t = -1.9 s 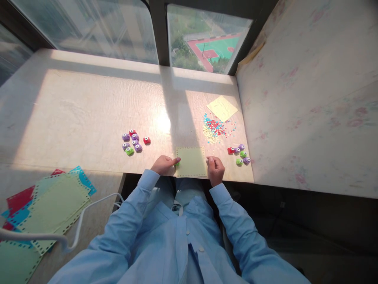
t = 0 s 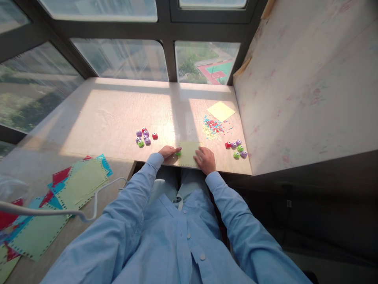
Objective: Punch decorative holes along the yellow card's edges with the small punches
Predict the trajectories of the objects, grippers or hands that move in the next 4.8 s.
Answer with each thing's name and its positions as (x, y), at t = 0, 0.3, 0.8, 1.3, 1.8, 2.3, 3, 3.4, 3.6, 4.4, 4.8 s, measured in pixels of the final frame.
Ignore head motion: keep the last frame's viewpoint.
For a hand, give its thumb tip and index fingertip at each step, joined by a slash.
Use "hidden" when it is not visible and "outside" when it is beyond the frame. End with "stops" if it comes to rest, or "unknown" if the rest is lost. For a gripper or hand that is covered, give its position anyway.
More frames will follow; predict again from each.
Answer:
small green craft punch: (178, 154) (178, 154) (178, 153) (178, 153) (179, 154) (180, 153) (180, 154) (178, 154) (177, 151) (180, 150) (198, 158)
left hand: (184, 147)/(173, 153) (179, 145)/(173, 152) (178, 147)/(173, 154) (183, 148)/(173, 154) (183, 149)/(174, 154) (183, 151)/(178, 153) (185, 149)/(177, 152) (181, 151)/(178, 148) (177, 153)/(178, 149) (184, 151)/(180, 149) (197, 163)/(199, 158)

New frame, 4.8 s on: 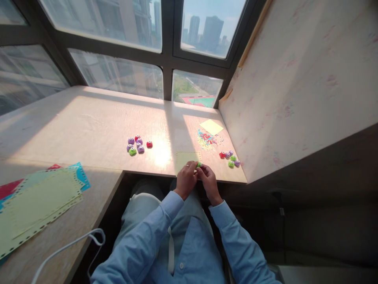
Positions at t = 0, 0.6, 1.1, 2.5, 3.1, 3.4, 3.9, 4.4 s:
small green craft punch: (199, 165) (208, 163) (206, 161) (206, 163) (205, 162) (205, 162) (204, 164) (206, 161)
left hand: (197, 171)/(199, 165) (193, 170)/(190, 159) (196, 168)/(193, 162) stops
right hand: (198, 168)/(198, 166) (207, 164)/(206, 160) (207, 163)/(202, 158) (207, 164)/(203, 158) stops

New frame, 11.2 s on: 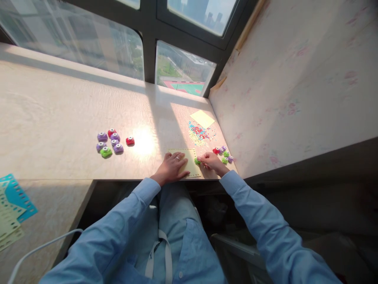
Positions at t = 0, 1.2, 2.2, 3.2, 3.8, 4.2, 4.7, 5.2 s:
small green craft punch: (197, 161) (198, 162) (199, 160) (213, 155) stops
left hand: (188, 172)/(187, 162) (188, 172)/(187, 162) (188, 172)/(187, 162) (180, 159)/(180, 154) (174, 157)/(174, 159) (173, 157)/(174, 159) (169, 154)/(171, 153) (117, 152)/(120, 147)
right hand: (194, 157)/(203, 161) (194, 159)/(202, 160) (197, 163)/(198, 159) (204, 165)/(202, 162) (204, 162)/(199, 155) (201, 163)/(196, 162) (205, 163)/(199, 160) (204, 163)/(200, 162)

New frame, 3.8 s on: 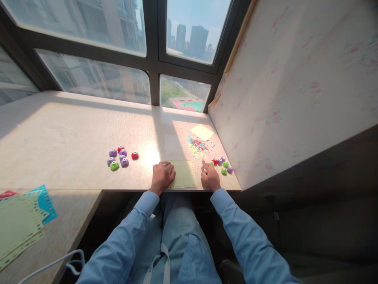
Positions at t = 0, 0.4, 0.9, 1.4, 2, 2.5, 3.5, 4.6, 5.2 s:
small purple craft punch: (124, 162) (124, 162) (124, 162) (124, 162) (124, 163) (129, 166) (159, 179) stops
left hand: (173, 169)/(174, 171) (172, 169)/(174, 170) (168, 166)/(171, 165) (123, 165)/(126, 161) (126, 169)/(123, 161) (136, 166)/(134, 166) (164, 171)/(161, 165) (155, 162)/(158, 163) (161, 164)/(162, 159)
right hand: (203, 173)/(199, 167) (200, 174)/(196, 173) (204, 174)/(198, 172) stops

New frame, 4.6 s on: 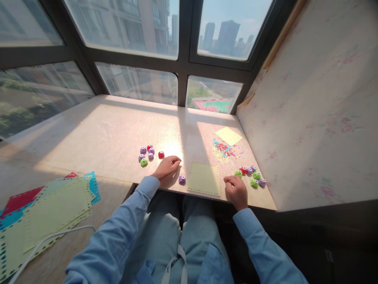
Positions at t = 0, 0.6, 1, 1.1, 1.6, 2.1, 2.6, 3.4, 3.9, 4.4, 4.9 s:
left hand: (180, 162)/(182, 164) (185, 165)/(185, 160) (185, 157)/(183, 154) (185, 155)/(183, 153) (182, 155)/(184, 150) (184, 158)/(189, 149) (187, 159)/(189, 151) (189, 163)/(190, 154) (187, 160)/(188, 154) (189, 156)/(191, 153) (189, 158)/(192, 154)

